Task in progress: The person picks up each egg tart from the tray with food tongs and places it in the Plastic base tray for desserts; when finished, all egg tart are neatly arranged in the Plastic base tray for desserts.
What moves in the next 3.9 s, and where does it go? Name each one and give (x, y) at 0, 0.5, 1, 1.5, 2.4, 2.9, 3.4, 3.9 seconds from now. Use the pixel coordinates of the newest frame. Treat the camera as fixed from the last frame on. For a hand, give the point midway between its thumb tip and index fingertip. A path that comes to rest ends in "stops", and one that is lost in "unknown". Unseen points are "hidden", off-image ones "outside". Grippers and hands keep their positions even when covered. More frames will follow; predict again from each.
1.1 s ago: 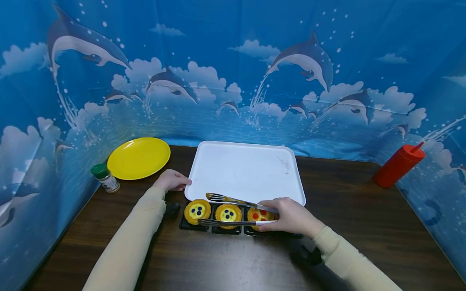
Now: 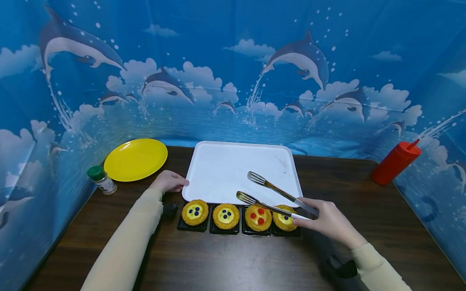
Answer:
metal food tongs with white grips: (284, 204) (299, 199) (320, 195) (331, 199) stops
right hand: (291, 211) (305, 206) (321, 200) (327, 201) (328, 199) (327, 202) stops

